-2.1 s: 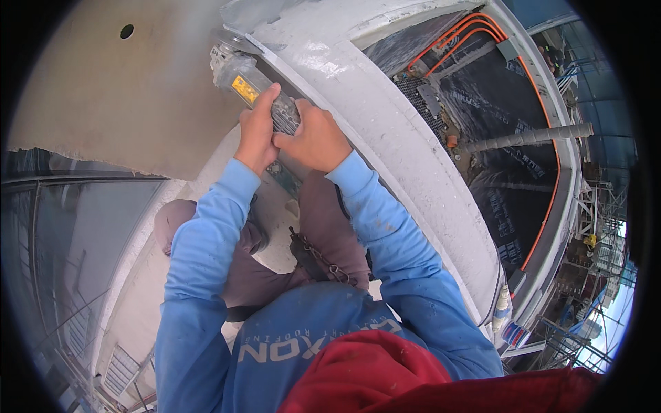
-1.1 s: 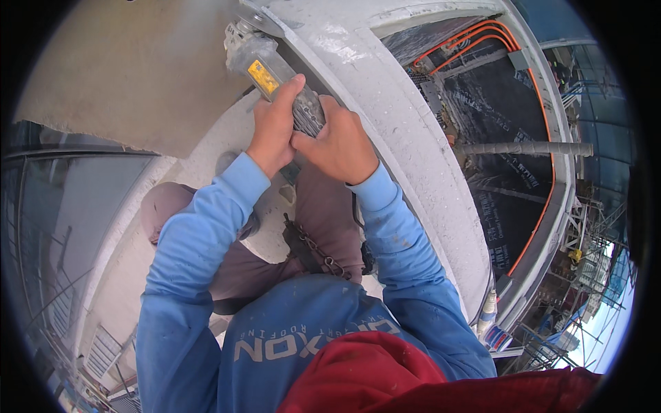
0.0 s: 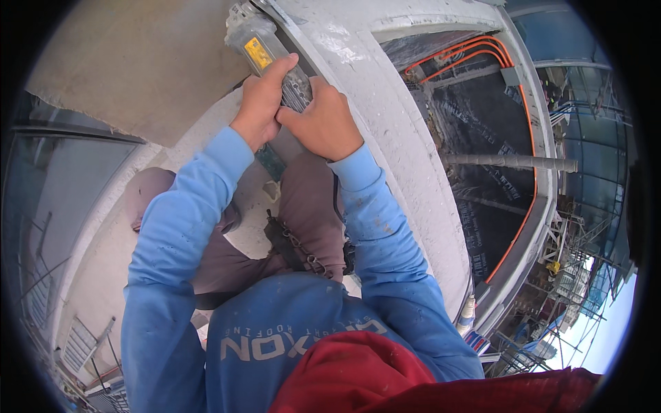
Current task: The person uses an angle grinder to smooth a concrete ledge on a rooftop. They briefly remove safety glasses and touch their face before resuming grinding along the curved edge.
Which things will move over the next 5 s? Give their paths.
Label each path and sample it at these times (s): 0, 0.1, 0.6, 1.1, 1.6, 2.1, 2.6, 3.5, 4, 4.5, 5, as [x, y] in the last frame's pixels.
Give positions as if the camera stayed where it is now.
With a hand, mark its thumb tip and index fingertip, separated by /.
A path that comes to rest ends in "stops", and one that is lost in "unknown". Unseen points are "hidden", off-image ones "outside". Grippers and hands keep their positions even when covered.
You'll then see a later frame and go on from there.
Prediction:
grey angle grinder with yellow label: [270, 55] [273, 61] [279, 72] [274, 59] [265, 46] [276, 68] [276, 67] [267, 49] [281, 76] [276, 64] [270, 50]
left hand: [293, 58]/[296, 66] [298, 67]/[300, 75] [307, 77]/[310, 87] [300, 64]/[303, 72] [289, 50]/[292, 59] [303, 74]/[305, 82] [303, 74]/[304, 82] [288, 49]/[290, 61] [306, 83]/[309, 92] [299, 68]/[301, 76] [291, 53]/[293, 66]
right hand: [281, 110]/[305, 101] [287, 122]/[309, 109] [299, 139]/[323, 117] [290, 120]/[315, 107] [277, 102]/[304, 93] [292, 132]/[319, 115] [293, 132]/[319, 113] [277, 104]/[306, 94] [297, 144]/[324, 123] [290, 126]/[316, 109] [280, 107]/[306, 96]

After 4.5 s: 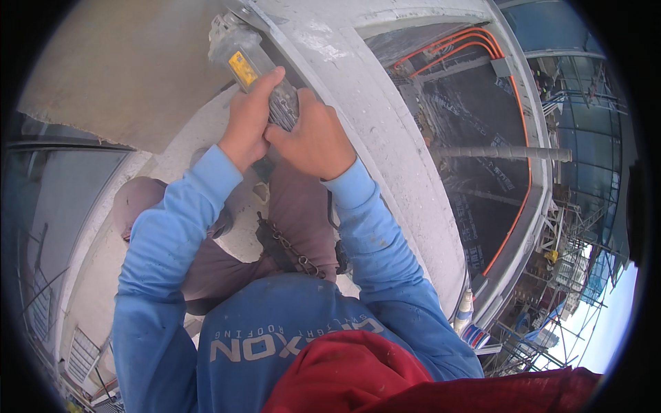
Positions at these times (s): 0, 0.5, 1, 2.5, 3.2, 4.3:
grey angle grinder with yellow label: [255, 69] [249, 56] [256, 72] [256, 59] [253, 67] [256, 71]
left hand: [278, 72]/[282, 80] [270, 57]/[274, 69] [278, 74]/[282, 83] outside outside [266, 67]/[288, 80]
right hand: [271, 131]/[298, 113] [261, 112]/[287, 99] [270, 132]/[295, 115] [267, 113]/[289, 99] [264, 117]/[285, 94] [277, 133]/[302, 92]

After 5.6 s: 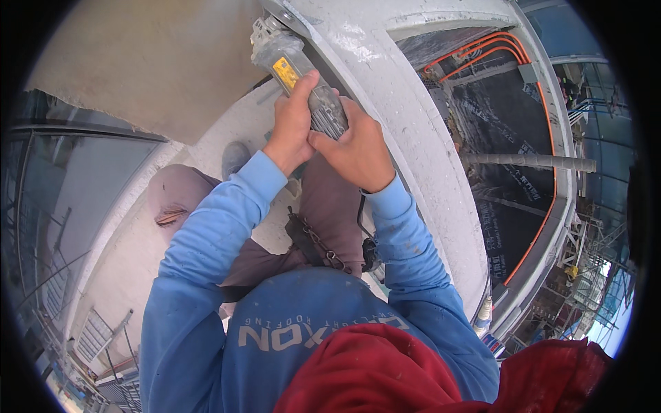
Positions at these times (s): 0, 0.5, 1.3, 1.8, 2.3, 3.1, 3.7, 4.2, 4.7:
grey angle grinder with yellow label: [297, 74] [295, 68] [292, 62] [299, 76] [290, 62] [294, 73] [295, 76] [292, 66] [292, 65]
left hand: [311, 72]/[323, 85] [309, 66]/[321, 78] [306, 60]/[320, 74] [312, 72]/[329, 90] [297, 56]/[315, 72] [308, 102]/[314, 78] [313, 106]/[323, 85] [305, 95]/[323, 70] [305, 94]/[323, 70]
right hand: [315, 136]/[338, 99] [312, 126]/[331, 100] [307, 122]/[330, 99] [319, 143]/[331, 106] [306, 118]/[321, 85] [310, 133]/[314, 90] [315, 142]/[322, 98] [307, 123]/[320, 100] [306, 121]/[317, 96]

